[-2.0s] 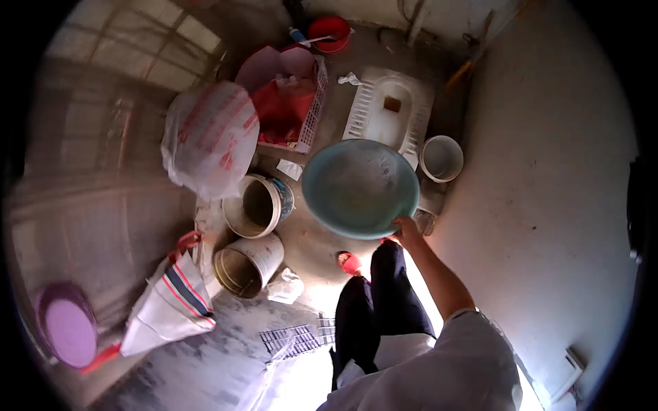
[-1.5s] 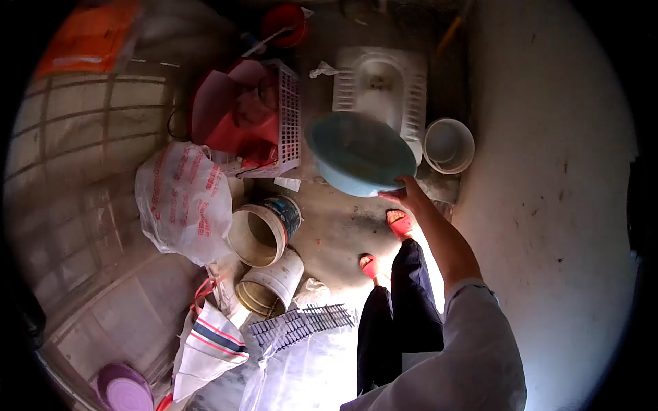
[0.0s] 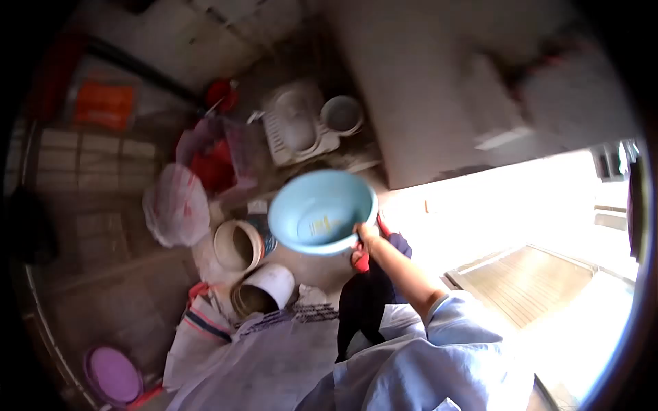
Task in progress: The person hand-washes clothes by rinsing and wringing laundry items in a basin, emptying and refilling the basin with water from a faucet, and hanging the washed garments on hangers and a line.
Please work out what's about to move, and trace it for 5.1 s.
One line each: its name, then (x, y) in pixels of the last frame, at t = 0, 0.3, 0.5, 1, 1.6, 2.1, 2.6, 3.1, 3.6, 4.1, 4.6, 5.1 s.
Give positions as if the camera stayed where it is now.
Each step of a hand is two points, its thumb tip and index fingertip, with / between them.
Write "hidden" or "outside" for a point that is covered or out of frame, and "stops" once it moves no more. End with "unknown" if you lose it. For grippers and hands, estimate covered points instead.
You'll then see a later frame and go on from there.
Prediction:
light blue plastic basin: (323, 212) (422, 229) (483, 226) (559, 182) (537, 49) outside outside outside outside outside stops
sheer mesh door curtain: (252, 375) (259, 357) (227, 351) (363, 289) (526, 33) stops
left hand: (137, 367)/(108, 388) (127, 365)/(100, 394) (188, 327)/(140, 342) (409, 234)/(382, 223) (497, 92)/(487, 92) outside outside outside outside outside outside outside
right hand: (355, 228)/(354, 234) (435, 252)/(432, 254) (492, 252)/(487, 254) (560, 215)/(556, 216) (559, 77)/(555, 78) (511, 3)/(507, 4) outside outside outside outside outside outside

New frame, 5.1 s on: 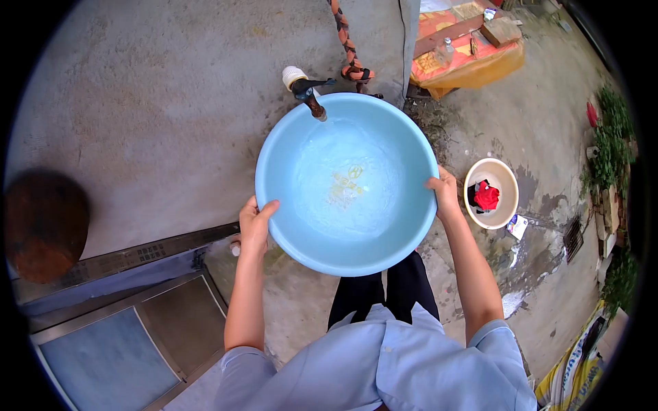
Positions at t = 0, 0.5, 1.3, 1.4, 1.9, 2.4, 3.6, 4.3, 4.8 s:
light blue plastic basin: (347, 185) (336, 190) (349, 194) (358, 197) (375, 194) (374, 193) (373, 184) stops
black faucet handle: (309, 85) (309, 85) (309, 85) (309, 85) (322, 78) (333, 57) stops
left hand: (278, 202)/(274, 197) (365, 218)/(358, 220) (268, 204)/(276, 197) (274, 191)/(280, 185) (338, 85)/(317, 86) (338, 63)/(317, 75) (339, 65)/(325, 74) stops
right hand: (427, 183)/(421, 167) (357, 155)/(356, 159) (416, 187)/(413, 178) (426, 201)/(422, 192) (415, 236)/(418, 226) (405, 241)/(412, 231) (396, 230)/(402, 223) stops

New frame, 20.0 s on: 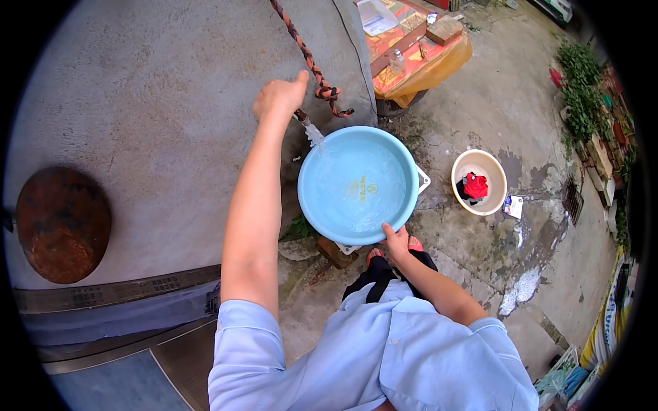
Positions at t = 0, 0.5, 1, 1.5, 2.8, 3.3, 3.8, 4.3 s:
black faucet handle: hidden hidden hidden hidden hidden hidden (287, 104) (256, 104)

